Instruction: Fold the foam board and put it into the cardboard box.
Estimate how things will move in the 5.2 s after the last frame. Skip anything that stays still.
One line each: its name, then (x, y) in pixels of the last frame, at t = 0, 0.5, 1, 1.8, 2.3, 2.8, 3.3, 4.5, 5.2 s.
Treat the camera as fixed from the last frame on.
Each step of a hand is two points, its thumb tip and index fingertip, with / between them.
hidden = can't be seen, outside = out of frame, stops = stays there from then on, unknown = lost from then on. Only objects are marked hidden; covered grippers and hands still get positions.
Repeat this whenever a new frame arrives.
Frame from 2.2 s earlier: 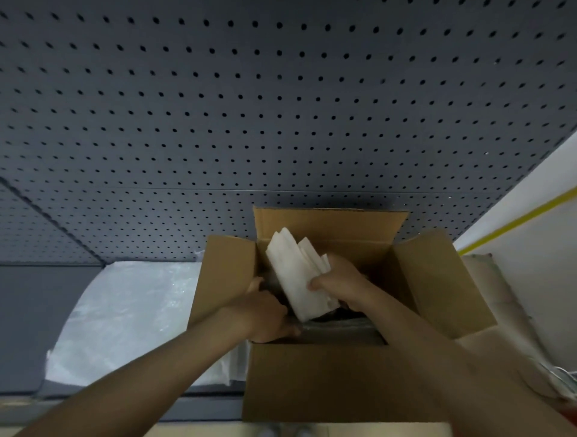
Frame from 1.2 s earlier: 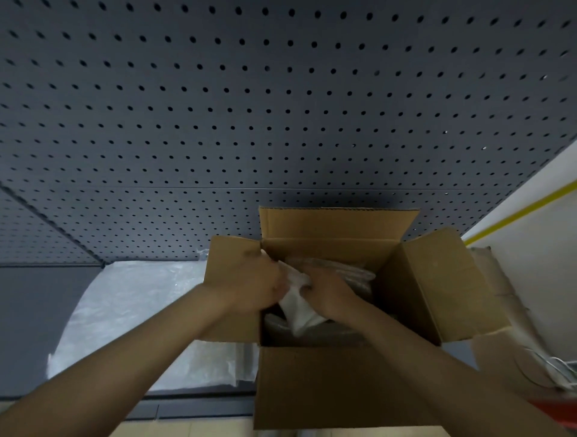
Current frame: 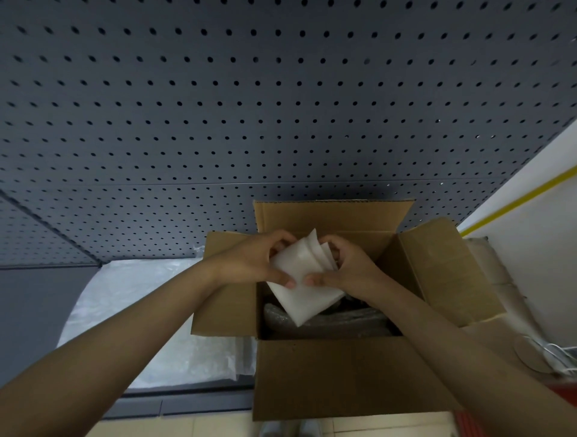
small folded white foam sheet: (304, 279) (306, 288) (292, 281) (271, 269) (263, 265) (273, 270) (270, 270) (267, 289) (276, 289)
left hand: (298, 286)/(302, 245) (291, 280)/(289, 246) (276, 315)/(259, 318) (290, 341)/(266, 315) (296, 338)/(268, 334) (286, 328)/(272, 304) (277, 341)/(274, 291) (277, 340)/(269, 252) (276, 319)/(270, 249)
right hand: (301, 281)/(306, 248) (302, 275)/(306, 255) (284, 272)/(295, 260) (274, 277)/(272, 270) (268, 271)/(265, 270) (271, 280)/(272, 282) (273, 277)/(272, 288) (257, 289)/(255, 289) (275, 295)/(274, 263)

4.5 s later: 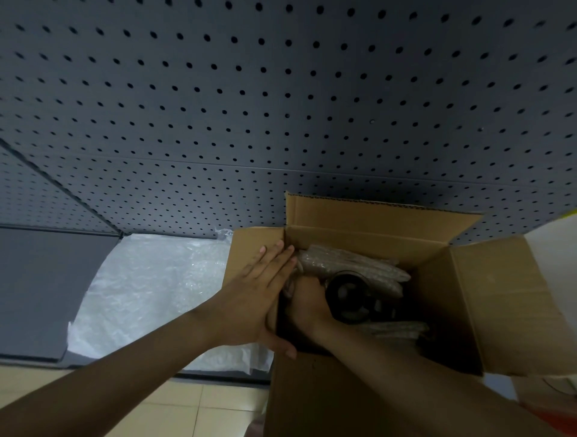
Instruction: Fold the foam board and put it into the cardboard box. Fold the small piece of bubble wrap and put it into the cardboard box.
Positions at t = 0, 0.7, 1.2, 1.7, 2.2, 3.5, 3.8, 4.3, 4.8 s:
small folded white foam sheet: (290, 287) (301, 291) (299, 308) stops
clear bubble wrap piece: (207, 275) (207, 275) (207, 275) (207, 275) (207, 275) (111, 303) (20, 294) outside (49, 269)
left hand: (301, 353)/(299, 250) (303, 332)/(303, 250) (203, 304)/(205, 260) (62, 292)/(74, 249) (69, 296)/(89, 260) (126, 297)/(140, 289) (31, 295)/(87, 271) (30, 281)/(71, 258) (52, 227)/(62, 183)
right hand: (280, 284)/(278, 284) (302, 301)/(304, 264) (243, 297)/(245, 254) (85, 285)/(100, 257) (199, 311)/(241, 278) (148, 305)/(198, 256) (74, 295)/(152, 258) (82, 288)/(93, 271) (109, 251)/(145, 236)

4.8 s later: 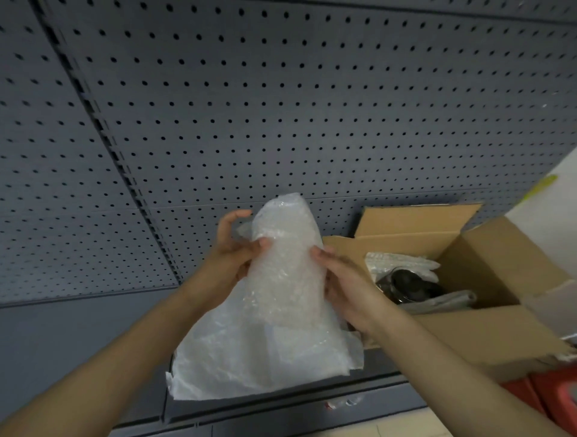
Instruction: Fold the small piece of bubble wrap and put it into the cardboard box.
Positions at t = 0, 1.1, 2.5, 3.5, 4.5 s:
clear bubble wrap piece: (285, 263) (495, 229) (460, 270) (431, 276) (426, 281)
left hand: (267, 240)/(256, 213) (492, 241)/(466, 206) (429, 270)/(423, 245) (425, 296)/(428, 279) (412, 296)/(427, 287)
right hand: (310, 249)/(302, 246) (500, 235)/(503, 225) (467, 266)/(450, 260) (446, 277)/(433, 267) (439, 278)/(432, 274)

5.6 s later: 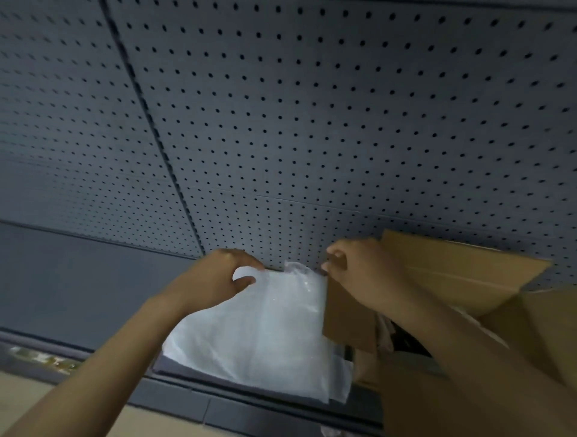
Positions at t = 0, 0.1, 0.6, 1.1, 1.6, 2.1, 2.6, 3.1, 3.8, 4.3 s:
clear bubble wrap piece: (302, 320) (302, 320) (302, 320) (283, 314) (218, 279) (271, 281) (472, 359) (561, 350) (540, 309) (539, 328)
left hand: (255, 278)/(266, 267) (234, 279)/(247, 268) (202, 295)/(217, 286) (200, 300)/(214, 292) (205, 276)/(211, 255) (234, 273)/(271, 258) (432, 333)/(427, 295) (512, 332)/(486, 292) (503, 310)/(482, 276) (512, 379)/(492, 375)
right hand: (322, 257)/(325, 244) (289, 258)/(295, 251) (298, 333)/(312, 313) (292, 320)/(305, 330) (244, 291)/(256, 268) (315, 297)/(311, 275) (482, 334)/(482, 334) outside/(553, 293) (529, 314)/(528, 286) (539, 325)/(530, 297)

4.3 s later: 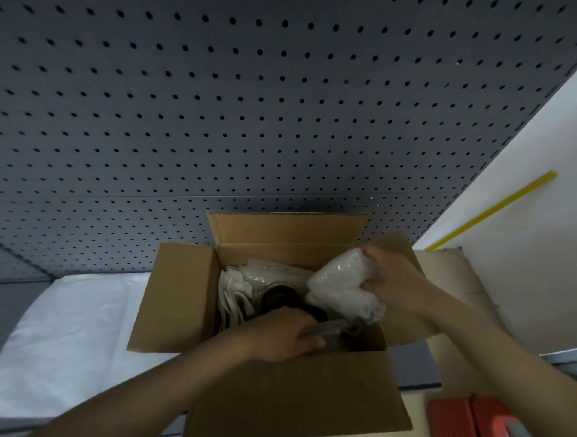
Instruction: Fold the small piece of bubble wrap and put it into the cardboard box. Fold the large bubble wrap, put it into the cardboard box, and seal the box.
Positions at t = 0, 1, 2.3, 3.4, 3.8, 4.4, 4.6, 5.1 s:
clear bubble wrap piece: (345, 286) (337, 317) (320, 330) (333, 323) stops
left hand: (329, 339)/(322, 336) (343, 363)/(331, 344) (339, 362)/(320, 352) (258, 287)/(257, 267) (119, 278)/(120, 253) outside outside (53, 349)/(69, 325)
right hand: (355, 279)/(351, 253) (339, 305)/(324, 296) (334, 317)/(333, 315) (277, 298)/(275, 266) (161, 290)/(167, 261) outside/(19, 299) (21, 341)/(50, 315) (80, 360)/(112, 334)

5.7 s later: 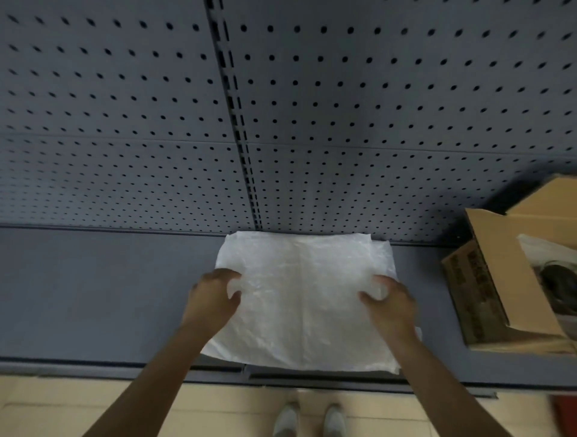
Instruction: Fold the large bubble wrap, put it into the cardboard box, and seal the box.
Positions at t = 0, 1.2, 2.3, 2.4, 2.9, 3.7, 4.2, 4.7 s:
large white wrapping sheet: (305, 302) (300, 305) (292, 306) (294, 306) (298, 305) (344, 303) (361, 316) (298, 301)
left hand: (238, 291)/(238, 273) (254, 295)/(262, 307) (253, 296)/(248, 279) (254, 296)/(251, 275) (265, 303)/(268, 280) (267, 281)/(282, 229) (282, 243)/(286, 243) (236, 201)/(248, 217)
right hand: (356, 292)/(371, 279) (301, 288)/(306, 292) (321, 313)/(327, 298) (331, 316)/(343, 302) (323, 328)/(334, 322) (401, 284)/(379, 259) (415, 306)/(412, 272) (433, 338)/(436, 247)

